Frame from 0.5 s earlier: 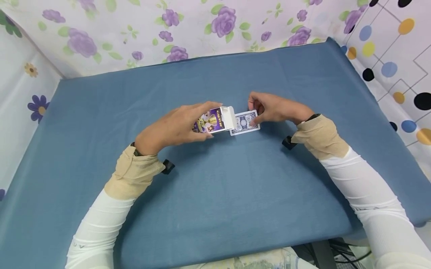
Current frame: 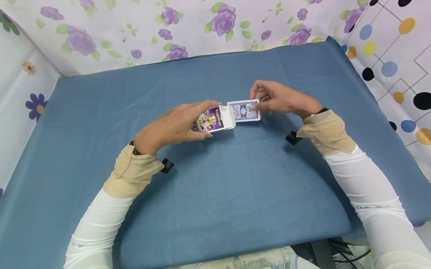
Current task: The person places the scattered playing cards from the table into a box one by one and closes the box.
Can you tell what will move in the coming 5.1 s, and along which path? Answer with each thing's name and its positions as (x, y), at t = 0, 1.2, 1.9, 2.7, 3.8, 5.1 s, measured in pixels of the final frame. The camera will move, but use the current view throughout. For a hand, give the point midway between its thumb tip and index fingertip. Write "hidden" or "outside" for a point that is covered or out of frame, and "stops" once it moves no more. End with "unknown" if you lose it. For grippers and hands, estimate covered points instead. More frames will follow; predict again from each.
blue-backed playing card: (244, 111) (246, 82) (241, 92) (236, 102) (233, 112) (225, 118)
right hand: (248, 105) (253, 75) (248, 85) (242, 95) (237, 104) (229, 108)

